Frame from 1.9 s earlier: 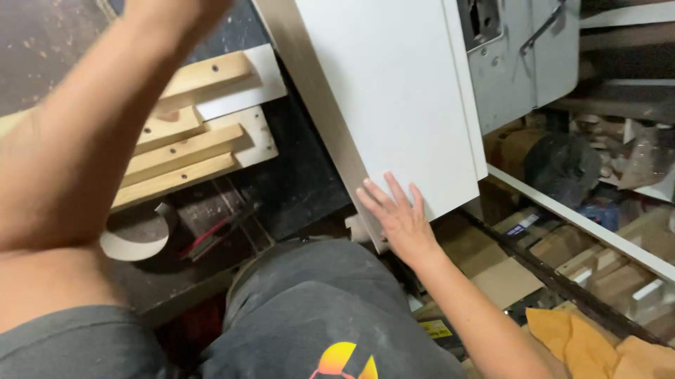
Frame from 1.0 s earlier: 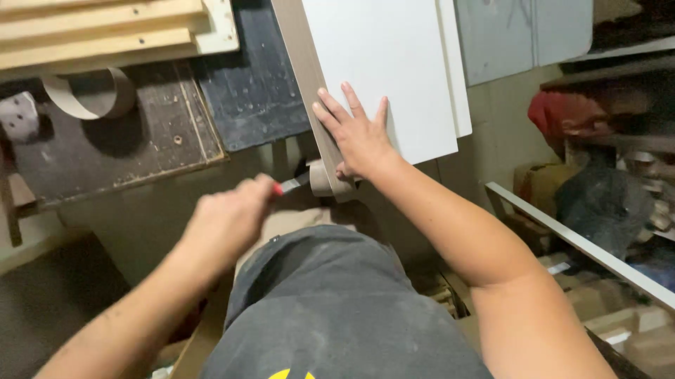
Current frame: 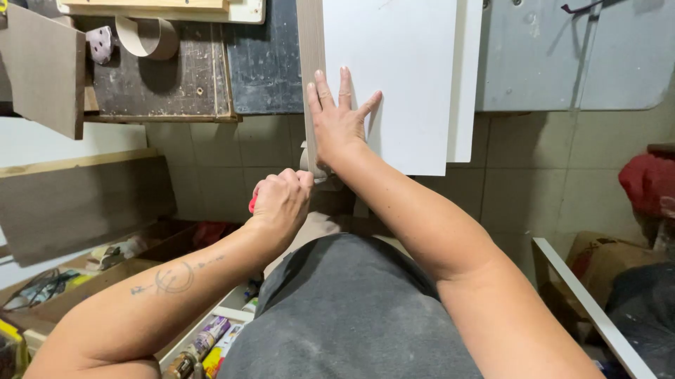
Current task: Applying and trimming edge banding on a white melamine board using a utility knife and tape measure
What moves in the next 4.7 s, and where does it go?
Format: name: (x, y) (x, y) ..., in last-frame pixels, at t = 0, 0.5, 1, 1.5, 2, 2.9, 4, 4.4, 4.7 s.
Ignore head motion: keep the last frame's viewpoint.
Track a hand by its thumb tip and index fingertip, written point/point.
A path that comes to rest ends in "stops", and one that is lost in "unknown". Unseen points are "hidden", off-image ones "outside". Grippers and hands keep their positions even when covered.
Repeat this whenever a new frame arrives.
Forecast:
red utility knife: (254, 202) (264, 206) (270, 204) (264, 206) (263, 210) (258, 216) (267, 207) (269, 203) (257, 214)
right hand: (326, 151)/(311, 85) (329, 144)/(311, 85) (328, 147)/(312, 87) (326, 156)/(313, 86) (327, 157)/(313, 86) (323, 164)/(311, 86) stops

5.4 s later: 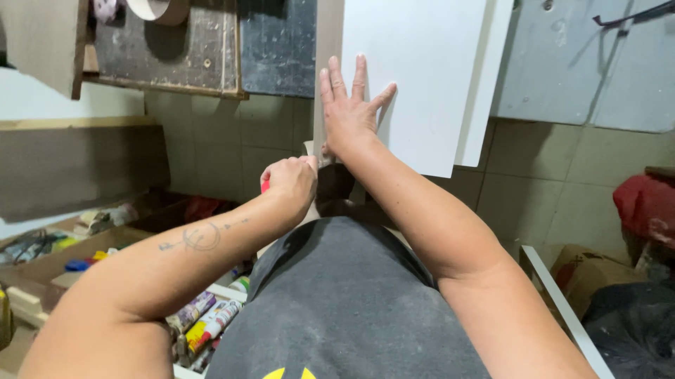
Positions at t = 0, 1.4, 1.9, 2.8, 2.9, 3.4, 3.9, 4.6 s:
red utility knife: (266, 185) (264, 181) (262, 129) (229, 119) (216, 128) (217, 177) (275, 206) (296, 202)
long wood-grain edge banding strip: (329, 38) (327, 38) (326, 27) outside outside outside outside outside
left hand: (296, 177)/(301, 167) (285, 181)/(295, 168) (278, 144)/(269, 142) (249, 130)/(246, 133) (235, 136)/(233, 139) (235, 184)/(236, 188) (286, 204)/(285, 209) (300, 199)/(304, 203)
right hand: (324, 151)/(324, 71) (323, 156)/(322, 72) (326, 154)/(324, 79) outside outside outside (302, 178)/(306, 173) (316, 147)/(319, 139)

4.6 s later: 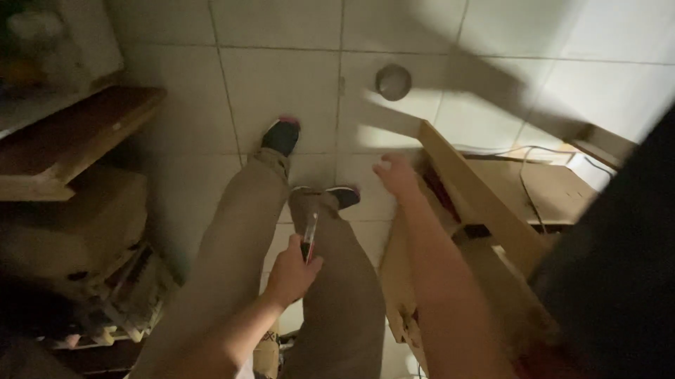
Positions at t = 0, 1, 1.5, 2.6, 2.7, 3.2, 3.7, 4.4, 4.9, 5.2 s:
red utility knife: (308, 242) (283, 238) (383, 301) outside stops
short wood-grain edge banding strip: (392, 82) (331, 212) outside outside outside outside outside outside outside outside
left hand: (320, 262)/(309, 252) (300, 249)/(290, 252) (400, 330)/(360, 300) outside outside outside outside outside outside outside
right hand: (376, 166)/(384, 158) (340, 224)/(340, 231) outside outside outside outside outside outside outside outside

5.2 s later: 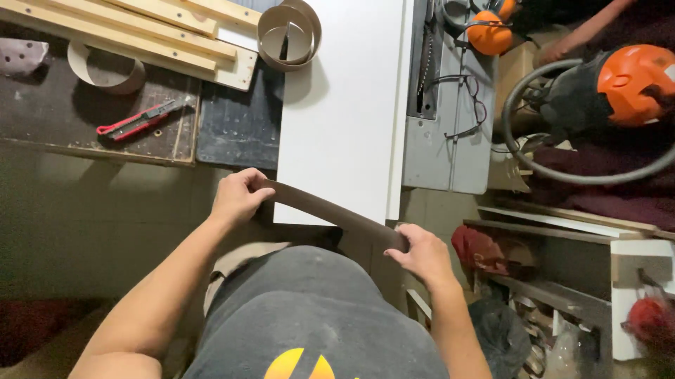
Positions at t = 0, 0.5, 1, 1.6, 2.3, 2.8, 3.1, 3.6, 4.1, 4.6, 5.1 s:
left hand: (271, 193)/(267, 187) (279, 206)/(270, 203) (283, 209)/(274, 206) (287, 211)/(277, 207) (281, 211)/(277, 208) stops
right hand: (388, 255)/(397, 237) (407, 222)/(415, 212) (389, 219)/(395, 214) (388, 220)/(393, 214) (386, 218)/(396, 216) (386, 224)/(397, 223) (386, 226)/(394, 225) (386, 221)/(397, 221) (387, 223)/(395, 223) (387, 223)/(395, 222) (386, 220)/(393, 218)

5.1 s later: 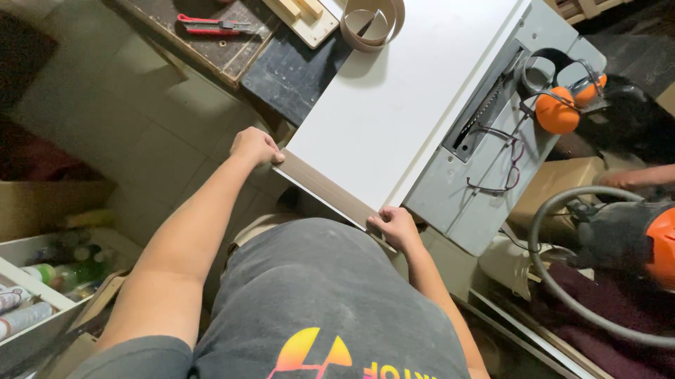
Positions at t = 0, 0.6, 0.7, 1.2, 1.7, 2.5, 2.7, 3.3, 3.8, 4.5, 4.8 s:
red utility knife: (216, 26) (216, 26) (216, 26) (221, 21) (240, 46) (371, 240) (377, 238) (384, 236) (381, 228) hidden hidden
short wood-grain edge banding strip: (326, 191) (321, 187) (319, 183) (316, 184) (315, 183) (332, 194) stops
left hand: (281, 160)/(279, 155) (282, 161)/(280, 156) (282, 160)/(280, 155) (229, 48)/(222, 15) (248, 78)/(243, 68) (369, 249)/(353, 255) (374, 248)/(357, 252) (380, 242)/(361, 249) (364, 244)/(363, 233) (361, 237)/(359, 230) (359, 237)/(356, 231)
right hand: (370, 221)/(377, 224) (366, 207)/(339, 197) (359, 205)/(341, 197) (367, 205)/(341, 192) (365, 210)/(342, 189) (364, 210)/(339, 195) stops

